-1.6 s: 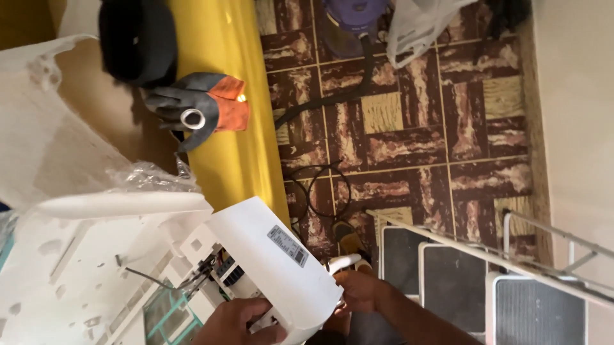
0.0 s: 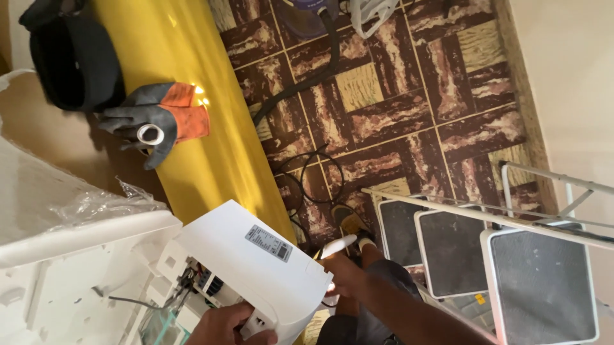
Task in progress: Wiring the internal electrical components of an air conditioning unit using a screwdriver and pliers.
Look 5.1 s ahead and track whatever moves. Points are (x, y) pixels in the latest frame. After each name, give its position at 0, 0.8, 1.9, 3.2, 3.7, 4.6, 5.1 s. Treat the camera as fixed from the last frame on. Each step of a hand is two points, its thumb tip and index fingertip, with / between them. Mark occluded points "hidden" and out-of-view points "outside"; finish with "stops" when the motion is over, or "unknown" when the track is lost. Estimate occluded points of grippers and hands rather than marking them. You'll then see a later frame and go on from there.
black electrical cable: (303, 175) (306, 173) (307, 174) (310, 176) (311, 174) (316, 174) (322, 172)
left hand: (275, 336)/(264, 326) (276, 330)/(272, 320) (277, 330)/(271, 324) (269, 342)/(279, 316) (275, 337)/(277, 319) (281, 342)/(278, 315) (273, 336)/(263, 314)
right hand: (314, 270)/(314, 272) (323, 281)/(320, 283) (322, 280)/(322, 280) (325, 271)/(314, 271) (324, 273)/(323, 273) (326, 270)/(320, 273) (323, 266)/(319, 271)

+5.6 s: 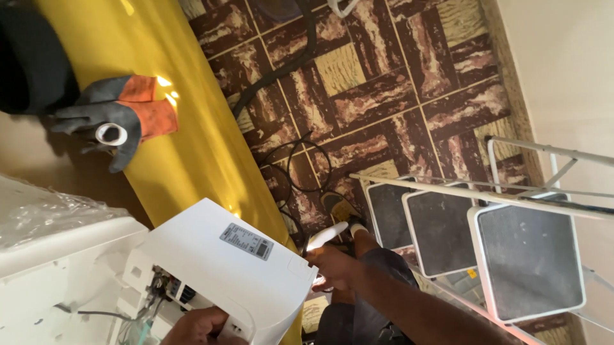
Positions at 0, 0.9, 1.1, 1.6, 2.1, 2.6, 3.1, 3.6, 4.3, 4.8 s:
black electrical cable: (290, 161) (288, 164) (289, 162) (287, 165) (287, 166) (288, 165) (281, 167) (251, 184) (243, 195) (237, 190)
right hand: (303, 263)/(301, 264) (308, 257)/(313, 260) (310, 266)/(306, 260) (305, 257)/(308, 261) (304, 256)/(307, 261) (307, 268)/(308, 269) (304, 268)/(309, 276) (301, 278)/(294, 281) (295, 275)/(285, 282) (295, 278)/(287, 281)

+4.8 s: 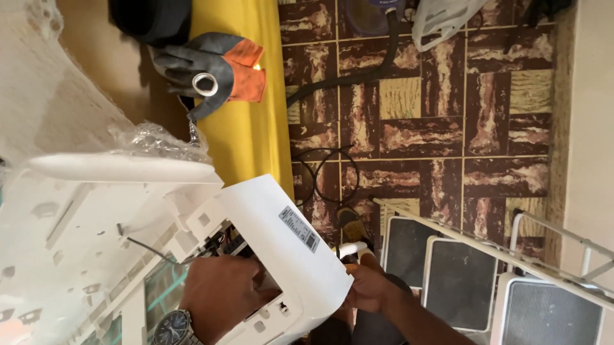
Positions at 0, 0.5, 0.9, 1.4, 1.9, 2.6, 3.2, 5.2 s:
black electrical cable: (316, 173) (320, 172) (324, 173) (311, 175) (312, 180) (229, 278) (198, 282) outside
left hand: (282, 287)/(248, 296) (279, 293)/(256, 294) (282, 291)/(265, 293) (278, 291)/(268, 289) (261, 290)/(274, 283) (193, 274)/(184, 262) (190, 285)/(180, 275) outside
right hand: (333, 275)/(322, 275) (333, 278)/(327, 274) (336, 278)/(325, 272) (337, 263)/(321, 267) (340, 254)/(323, 260) (333, 255)/(322, 260) (318, 256)/(306, 258) unknown

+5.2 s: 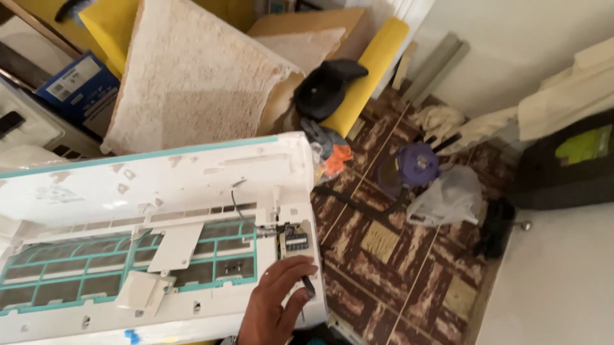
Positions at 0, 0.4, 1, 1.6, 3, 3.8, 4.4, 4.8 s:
black electrical cable: (308, 286) (295, 262) (233, 294) (222, 292) (227, 287) (220, 284) (225, 286) (226, 290)
yellow-handled cutting pliers: hidden (381, 287) (267, 295) (285, 301) (269, 282) (267, 279) (261, 282) (266, 284)
left hand: (308, 287)/(316, 269) (292, 270)/(297, 255) (229, 306)/(238, 281) (217, 298)/(227, 285) (217, 303)/(231, 279) (213, 296)/(222, 289) (219, 299)/(218, 307) (219, 304)/(214, 317)

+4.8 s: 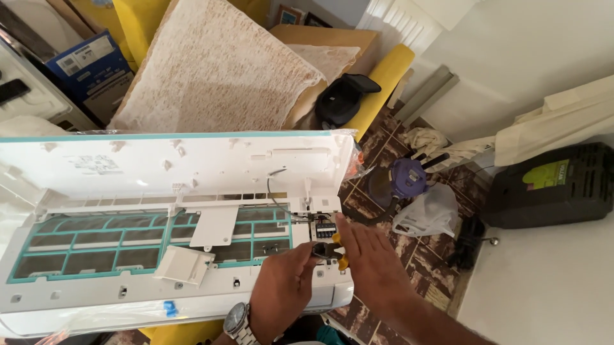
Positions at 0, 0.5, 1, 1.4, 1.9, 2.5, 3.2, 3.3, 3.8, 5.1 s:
black electrical cable: (318, 249) (317, 249) (315, 247) (313, 247) (309, 251) (305, 250) (316, 250) (337, 260) (359, 268) (388, 262)
yellow-handled cutting pliers: (338, 251) (337, 252) (335, 250) (332, 249) (329, 253) (327, 257) (333, 268) (350, 282) (374, 296) (392, 280)
left hand: (310, 261)/(309, 270) (309, 263)/(307, 268) (312, 253)/(307, 267) (312, 254)/(310, 261) (317, 255)/(299, 277) (311, 253)/(289, 278) (326, 254)/(309, 275) (349, 267)/(325, 280) (366, 282)/(357, 270) (387, 260)/(387, 266)
right hand: (368, 268)/(339, 217) (365, 261)/(338, 219) (363, 264)/(337, 215) (353, 254)/(335, 217) (354, 261)/(329, 221) (350, 262)/(325, 220) (331, 281)/(333, 219) (336, 286)/(350, 231) (358, 293)/(357, 259) (395, 299)/(411, 254)

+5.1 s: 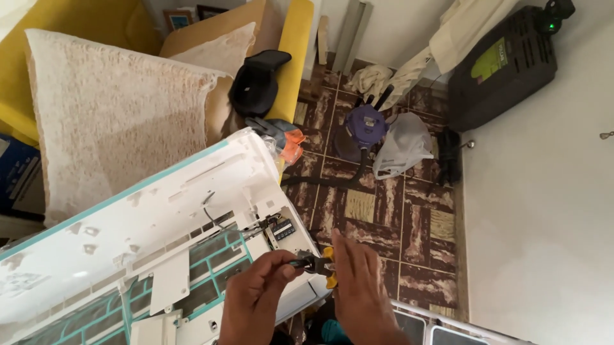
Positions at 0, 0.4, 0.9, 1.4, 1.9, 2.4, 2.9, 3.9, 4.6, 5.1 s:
black electrical cable: (299, 263) (307, 262) (329, 237) (336, 241) (327, 244) (322, 251) (318, 272) (364, 275) stops
yellow-handled cutting pliers: (327, 266) (330, 264) (371, 234) (361, 248) (352, 247) (348, 248) (347, 263) outside (412, 307) (407, 305)
left hand: (293, 263)/(303, 264) (299, 267)/(301, 254) (326, 246)/(325, 234) (332, 242)/(334, 235) (324, 246)/(326, 239) (337, 265)/(322, 241) (335, 283)/(320, 245) (383, 287)/(383, 285) (387, 290)/(389, 285) (388, 287)/(390, 283)
right hand: (339, 282)/(335, 232) (347, 269)/(337, 237) (360, 236)/(352, 222) (364, 258)/(360, 216) (374, 255)/(355, 212) (365, 255)/(349, 231) (356, 258)/(346, 237) outside (432, 334)/(420, 284) (420, 321)/(418, 289)

